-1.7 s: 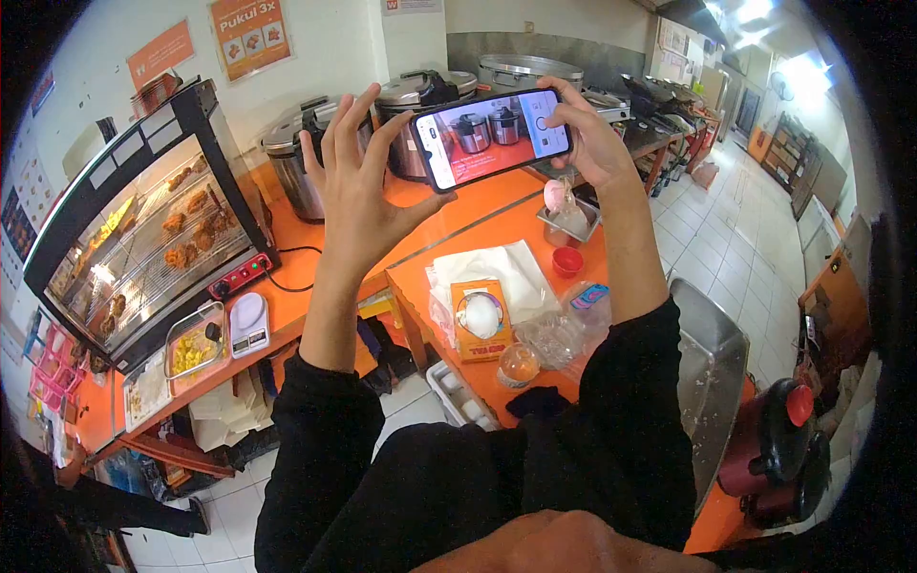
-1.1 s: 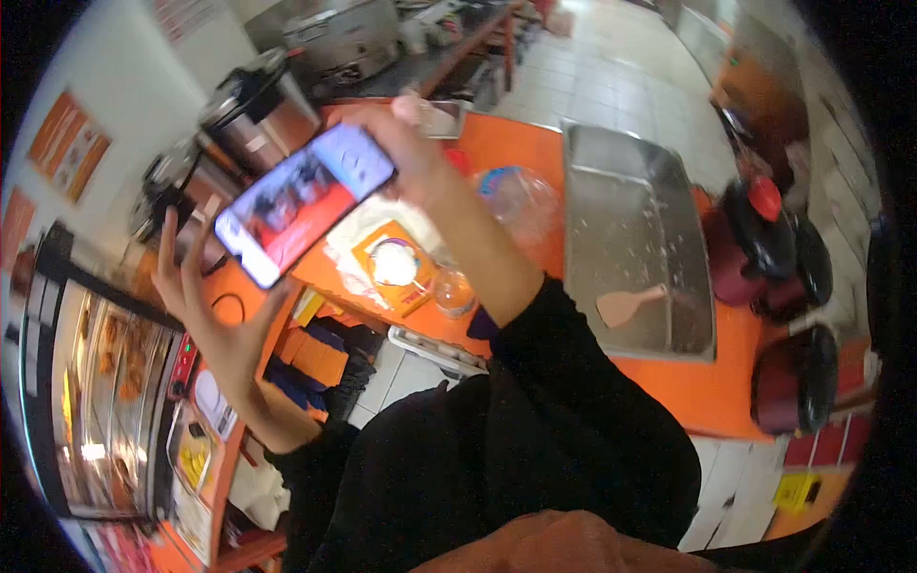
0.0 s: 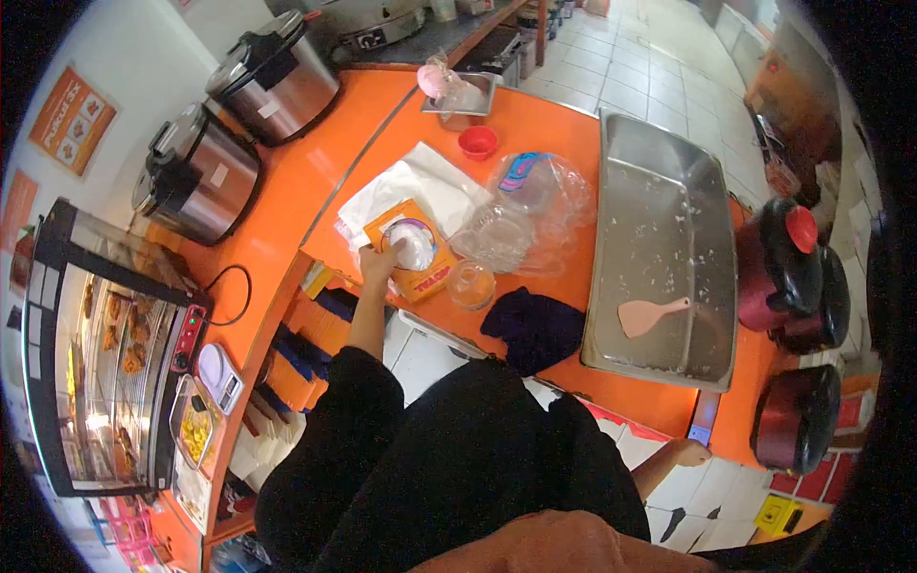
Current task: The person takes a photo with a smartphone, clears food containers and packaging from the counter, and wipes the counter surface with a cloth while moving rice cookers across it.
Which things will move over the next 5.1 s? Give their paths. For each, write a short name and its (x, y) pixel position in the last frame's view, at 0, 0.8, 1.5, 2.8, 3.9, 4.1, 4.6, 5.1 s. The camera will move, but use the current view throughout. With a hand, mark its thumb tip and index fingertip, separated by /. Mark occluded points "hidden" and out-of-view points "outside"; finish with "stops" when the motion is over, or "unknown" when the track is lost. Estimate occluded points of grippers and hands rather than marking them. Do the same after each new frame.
orange glove box: (411, 249) (315, 206) (312, 231) stops
pack of white wrapping paper: (415, 205) (415, 205) (403, 200) (288, 123) (298, 154) (297, 149) (297, 137) (296, 133)
bag of clear plastic containers with blue label: (523, 212) (523, 212) (546, 178) (407, 80) (386, 82) (386, 82) (386, 82) (385, 70)
small steel pan with utensils: (460, 95) (460, 95) (460, 95) (460, 95) (360, 36) (350, 47) (340, 52) (303, 39)
left hand: (402, 240)/(380, 245) (297, 181)/(294, 180) (377, 207)/(368, 181) (269, 144)/(266, 142) (274, 166)/(272, 165) (272, 163)/(269, 160) (270, 153)/(264, 151) (269, 148)/(266, 145)
right hand: (709, 448)/(705, 444) (659, 301)/(678, 300) (549, 196)/(560, 200) (402, 98)/(413, 93) (425, 33)/(431, 42) (391, 54)/(400, 56) (379, 64)/(397, 62) (373, 73)/(396, 51)

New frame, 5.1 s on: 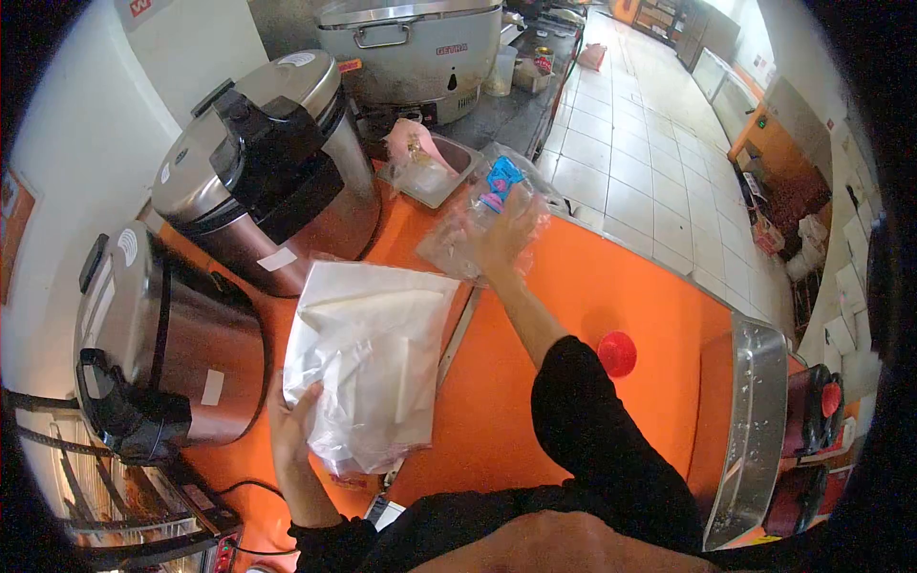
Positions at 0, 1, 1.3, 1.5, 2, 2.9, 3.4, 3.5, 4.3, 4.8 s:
pack of white wrapping paper: (370, 364) (474, 405) stops
bag of clear plastic containers with blue label: (486, 212) (524, 302) (509, 293) (526, 284) (546, 281) (473, 348) (521, 297) (521, 280) (507, 234) (477, 206)
left hand: (318, 386)/(302, 365) (478, 328)/(503, 316) (488, 342)/(485, 309) (518, 372)/(491, 318) (457, 371)/(410, 325) (479, 376)/(471, 357) (503, 404)/(505, 369) (492, 368)/(490, 353) (456, 255)/(452, 218) (424, 224)/(413, 201)
right hand: (469, 215)/(518, 189) (542, 382)/(522, 361) (553, 455)/(540, 416) (586, 362)/(582, 323) (579, 355)/(572, 338) (504, 367)/(492, 335) (552, 267)/(526, 267) (538, 258)/(516, 264) (531, 229)/(505, 225) (492, 204)/(507, 203)

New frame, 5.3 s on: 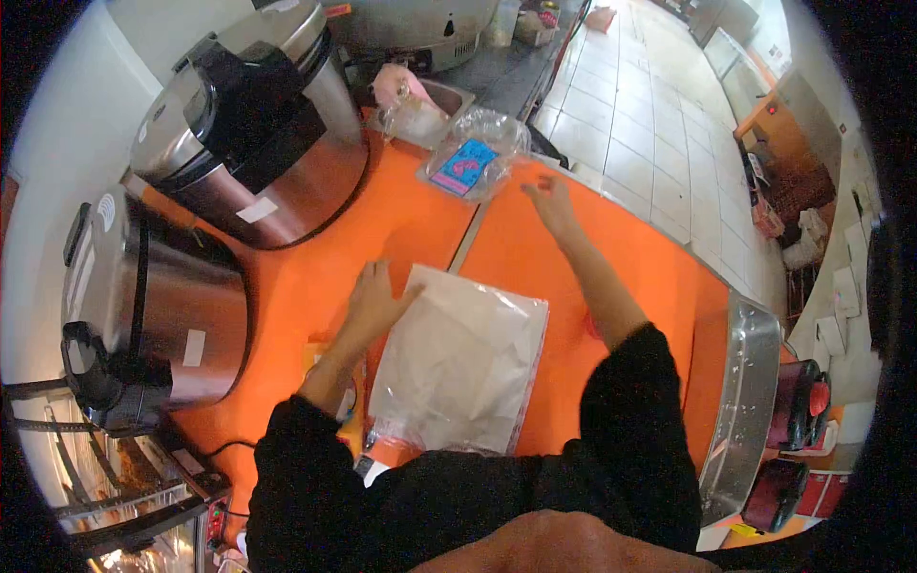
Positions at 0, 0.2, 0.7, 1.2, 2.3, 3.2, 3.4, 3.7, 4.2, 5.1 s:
orange glove box: (337, 384) (337, 384) (337, 384) (337, 384) (341, 403) (538, 439) stops
pack of white wrapping paper: (458, 361) (459, 359) (390, 269) (397, 262) (395, 271) stops
red plastic cup: (593, 324) (593, 324) (593, 324) (593, 324) (680, 414) (596, 467) (538, 388) (416, 263) (413, 238) (424, 265)
left hand: (419, 289)/(386, 259) (422, 353)/(396, 329) (350, 258)/(328, 232) (344, 247)/(336, 226) (337, 385)/(316, 370) (595, 502)/(611, 440) (560, 425)/(530, 363) (447, 286)/(386, 252) (430, 248)/(421, 203) (622, 507)/(630, 498)
right hand: (519, 184)/(539, 179) (513, 319)/(531, 286) (467, 242)/(487, 194) (441, 283)/(458, 250) (657, 444)/(704, 388) (579, 508)/(639, 459) (703, 497)/(726, 489) (717, 509)/(724, 513) (699, 494)/(708, 491) (814, 401)/(827, 396)

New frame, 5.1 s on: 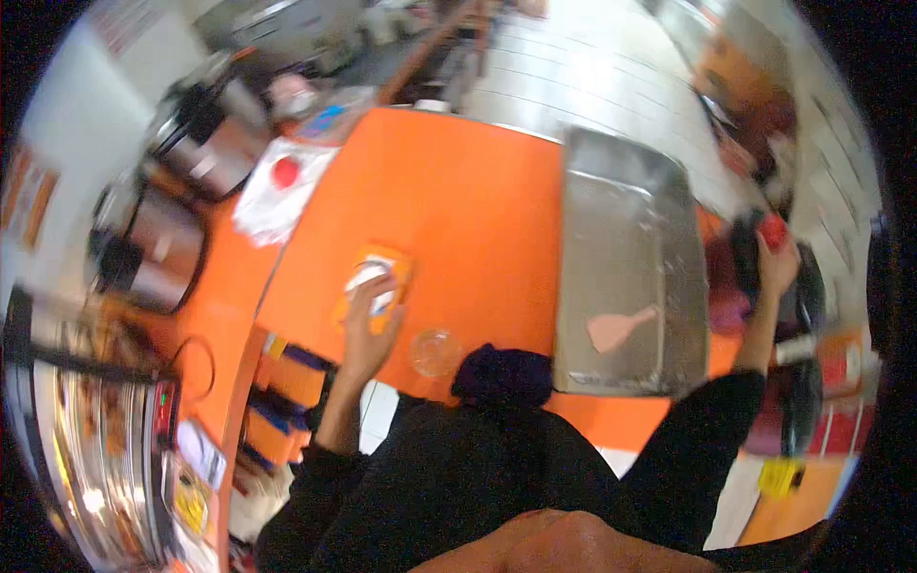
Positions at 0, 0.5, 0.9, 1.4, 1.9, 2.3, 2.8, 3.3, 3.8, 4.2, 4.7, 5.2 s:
red plastic cup: (772, 231) (442, 261) (264, 152) (283, 159) (287, 167) stops
pink rice paddle: (618, 328) (618, 328) (626, 326) (645, 305) (371, 108) (295, 69) (302, 82) stops
large steel tray: (628, 262) (628, 262) (628, 262) (628, 262) (628, 262) (628, 262) (624, 245) (637, 258) outside outside (611, 514) (625, 492)
left hand: (400, 309)/(393, 285) (467, 300)/(426, 214) (280, 151)/(247, 148) (298, 162)/(264, 146) (377, 120)/(393, 123) (297, 69)/(289, 70) (309, 78)/(296, 74) (408, 156)/(412, 134) (532, 440)/(550, 421) (594, 494)/(602, 478) (614, 488)/(613, 477) (573, 424)/(570, 414)
right hand: (764, 233)/(783, 223) (438, 316)/(449, 226) (663, 320)/(660, 298) (681, 312)/(683, 294) (390, 157)/(399, 129) (599, 274)/(632, 258) (588, 362)/(592, 359) (598, 425)/(603, 409) outside outside outside (593, 552)/(593, 548)

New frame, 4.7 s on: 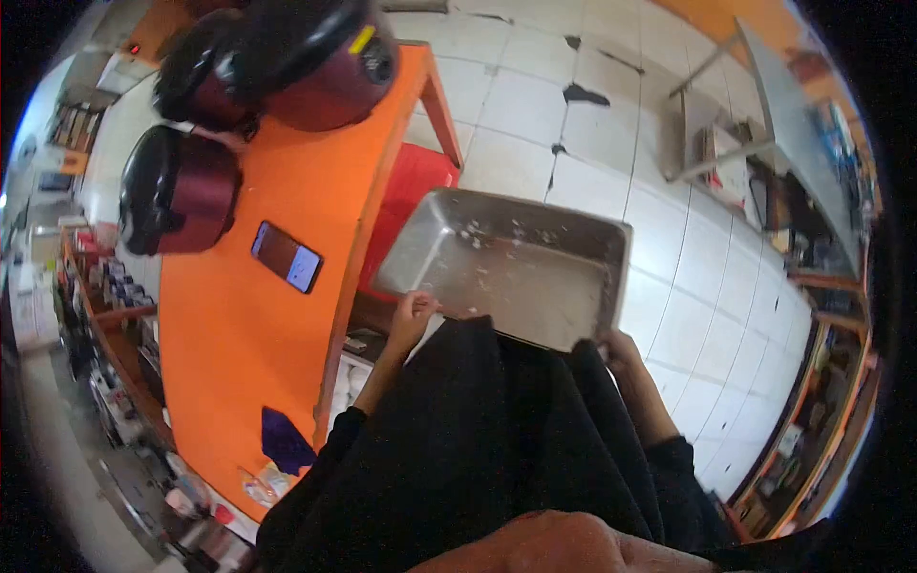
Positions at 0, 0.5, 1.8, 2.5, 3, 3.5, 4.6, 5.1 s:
smartphone: (285, 256) (285, 256) (285, 256) (285, 256) (294, 237) (297, 232) (269, 553) (312, 564)
orange glove box: (258, 488) (258, 488) (258, 488) (258, 488) (265, 493) (221, 512) stops
large steel tray: (509, 268) (494, 232) (440, 189) (386, 260) hidden hidden hidden hidden
left hand: (435, 304)/(427, 297) (376, 329)/(369, 329) (422, 295)/(413, 295) (333, 509)/(332, 521) (277, 488)/(263, 511) (231, 512)/(226, 526) (269, 567)/(265, 550) (309, 568)/(317, 560)
right hand: (600, 337)/(598, 333) (568, 288)/(564, 284) (442, 224)/(433, 224) (351, 221)/(343, 185) (325, 258)/(306, 199) (318, 239)/(323, 227) (270, 568)/(246, 556) (290, 446)/(273, 432)

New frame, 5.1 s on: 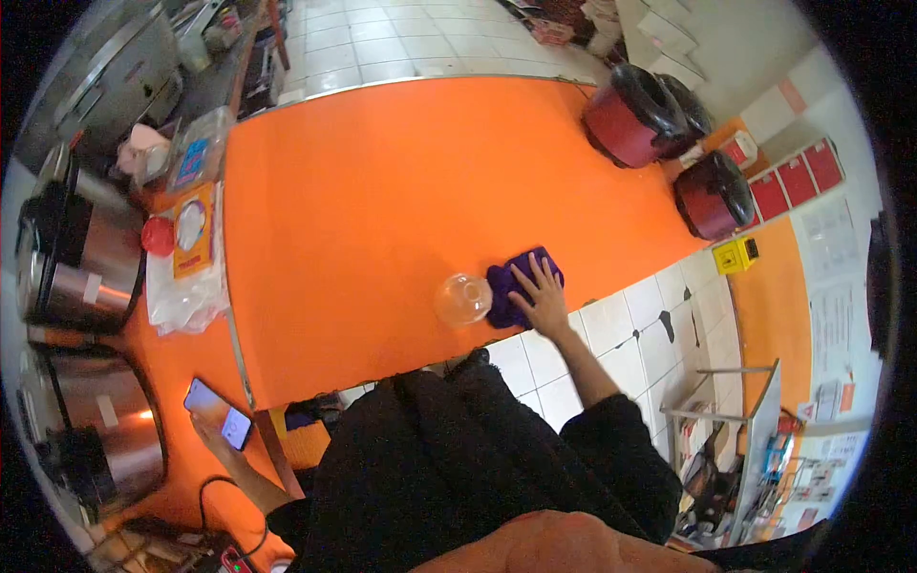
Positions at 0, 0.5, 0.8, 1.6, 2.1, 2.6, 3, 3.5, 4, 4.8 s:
purple cloth: (523, 286) (494, 240) (622, 253) (630, 231) (362, 232) (601, 211) (600, 229) (386, 293) (334, 226) (261, 226)
clear plastic bottle: (464, 298) (464, 298) (472, 286) (460, 177) (292, 254) (284, 287) (373, 204) (264, 242) (212, 430) (200, 415)
left hand: (207, 413)/(218, 413) (390, 358)/(355, 301) (486, 305)/(464, 263) (453, 201)/(456, 152) (329, 249)/(267, 242) (297, 294)/(264, 269) (369, 223)/(362, 182) (288, 249)/(238, 240) (223, 409)/(194, 438) (206, 397)/(182, 424)
right hand: (520, 289)/(522, 263) (483, 262)/(489, 239) (605, 256)/(616, 244) (615, 223)/(620, 212) (353, 280)/(344, 258) (580, 211)/(587, 203) (583, 224)/(592, 218) (401, 321)/(377, 307) (343, 258)/(326, 247) (267, 226)/(258, 227)

